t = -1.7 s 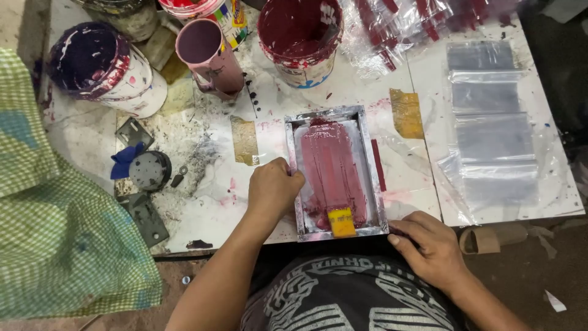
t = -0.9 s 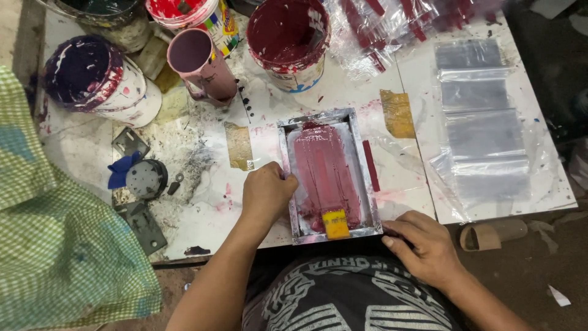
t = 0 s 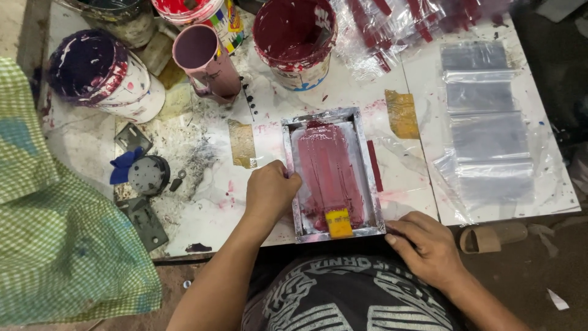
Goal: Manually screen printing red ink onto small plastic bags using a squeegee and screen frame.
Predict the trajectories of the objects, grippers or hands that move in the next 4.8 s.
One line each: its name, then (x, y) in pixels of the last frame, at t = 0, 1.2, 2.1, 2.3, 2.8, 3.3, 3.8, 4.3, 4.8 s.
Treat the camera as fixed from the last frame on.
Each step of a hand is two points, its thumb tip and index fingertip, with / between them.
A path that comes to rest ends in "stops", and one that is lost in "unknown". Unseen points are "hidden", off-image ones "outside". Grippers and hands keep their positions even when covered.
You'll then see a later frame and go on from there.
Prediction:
left hand: (291, 177)/(281, 189) (294, 177)/(285, 188) (291, 179)/(281, 190) (291, 179)/(283, 190) (291, 179)/(281, 190) (292, 178)/(284, 188) (292, 177)/(285, 189) (295, 176)/(284, 188) (299, 177)/(282, 167)
right hand: (389, 236)/(387, 223) (388, 234)/(386, 225) (387, 234)/(385, 224) (386, 234)/(385, 224) (386, 234)/(386, 225) (385, 234)/(385, 225) (385, 234)/(385, 225) (381, 228)/(384, 225) (382, 230)/(379, 211)

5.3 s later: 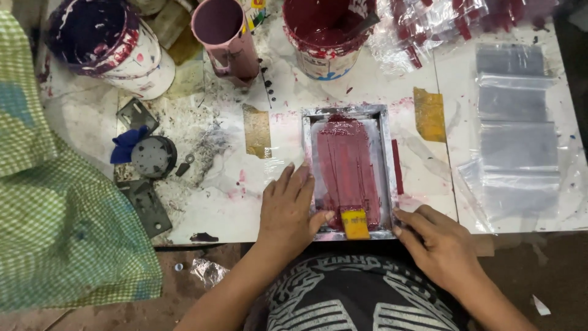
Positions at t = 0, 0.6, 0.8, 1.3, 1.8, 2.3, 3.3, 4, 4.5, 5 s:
small yellow squeegee: (356, 224) (356, 224) (353, 223) (348, 215) (349, 225) (349, 128) (341, 123) (346, 163) (334, 123) (346, 218)
left hand: (332, 211)/(311, 177) (339, 237)/(312, 177) (337, 237)/(312, 179) (340, 242)/(313, 180) (340, 241)/(313, 182) (333, 244)/(310, 184) (334, 242)/(310, 183) (333, 242)/(310, 185) (331, 242)/(309, 183) (339, 239)/(313, 185)
right hand: (397, 230)/(395, 211) (388, 224)/(392, 207) (353, 243)/(352, 220) (357, 219)/(349, 213) (368, 229)/(362, 229) (352, 130)/(354, 124) (346, 126)/(348, 124) (355, 165)/(360, 157) (338, 125)/(339, 122) (365, 225)/(347, 216)

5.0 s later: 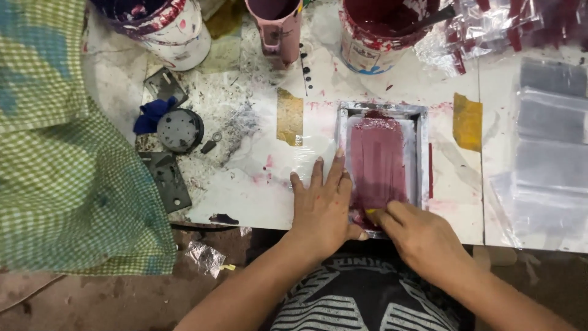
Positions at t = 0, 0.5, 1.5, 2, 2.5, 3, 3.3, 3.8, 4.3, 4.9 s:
small yellow squeegee: (373, 216) (379, 115) (386, 139) (375, 159) (387, 142) (382, 192) (383, 207) (377, 127) (379, 218) (365, 141)
right hand: (395, 226)/(378, 214) (386, 121)/(387, 114) (390, 142)/(393, 137) (387, 171)/(383, 165) (396, 144)/(392, 135) (398, 216)/(385, 196) (404, 218)/(387, 204) (384, 133)/(386, 128) (395, 228)/(387, 220) (372, 145)/(370, 145)

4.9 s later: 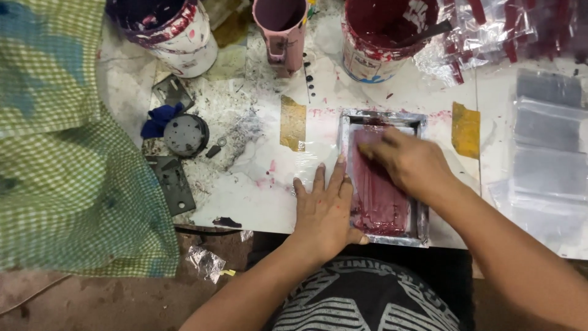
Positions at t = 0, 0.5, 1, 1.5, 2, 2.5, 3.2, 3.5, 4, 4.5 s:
metal screen printing frame with red ink: (382, 177) (383, 179) (384, 178) (383, 179) (384, 179) (382, 178) (383, 177) (364, 168) (322, 177) (326, 177)
small yellow squeegee: (367, 148) (377, 131) (383, 225) (387, 234) (386, 235) (386, 235) (386, 235) (367, 230) (330, 235) (330, 233)
left hand: (365, 241)/(346, 181) (369, 241)/(347, 184) (369, 241)/(347, 183) (368, 219)/(347, 180) (355, 172)/(335, 167) (346, 170)/(332, 175) (341, 169)/(332, 177) (322, 162)/(317, 166) (283, 172)/(276, 177) (287, 172)/(278, 174)
right hand: (373, 152)/(372, 152) (384, 134)/(385, 126) (392, 239)/(386, 227) (398, 257)/(400, 226) (476, 205)/(476, 190) (470, 203)/(474, 190) (469, 203)/(472, 191) (470, 202)/(472, 191) (478, 207)/(481, 194) (460, 205)/(467, 194)

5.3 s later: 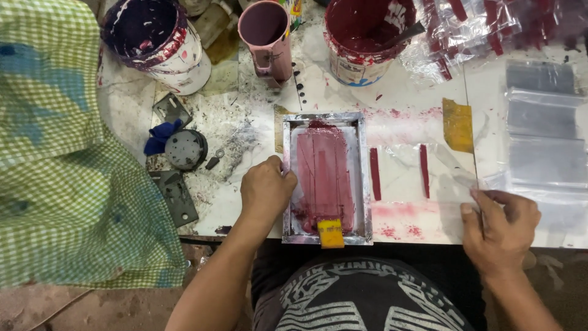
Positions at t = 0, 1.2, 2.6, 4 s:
right hand: (470, 203)/(475, 192) (384, 252)/(382, 232) stops

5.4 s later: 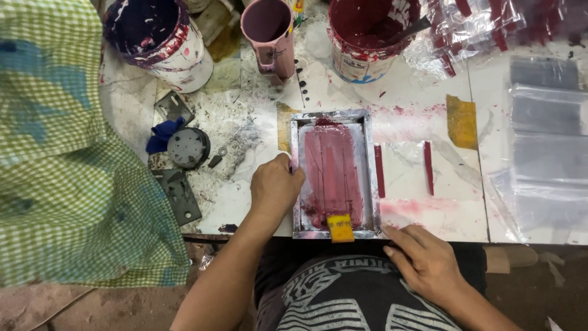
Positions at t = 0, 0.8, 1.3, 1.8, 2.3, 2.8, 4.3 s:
small yellow squeegee: (341, 229) (341, 229) (336, 228) (329, 220) (319, 140) (309, 130) (340, 177)
left hand: (297, 170)/(289, 177) (299, 180)/(282, 160) (316, 227)/(296, 178) (314, 239)/(298, 184) (310, 241)/(294, 186) (309, 240)/(295, 186) (312, 239)/(298, 189)
right hand: (388, 248)/(386, 228) (381, 249)/(378, 231) (341, 242)/(339, 229) (337, 226)/(345, 225) (327, 144)/(327, 137) (313, 130)/(316, 129) (356, 183)/(351, 173)

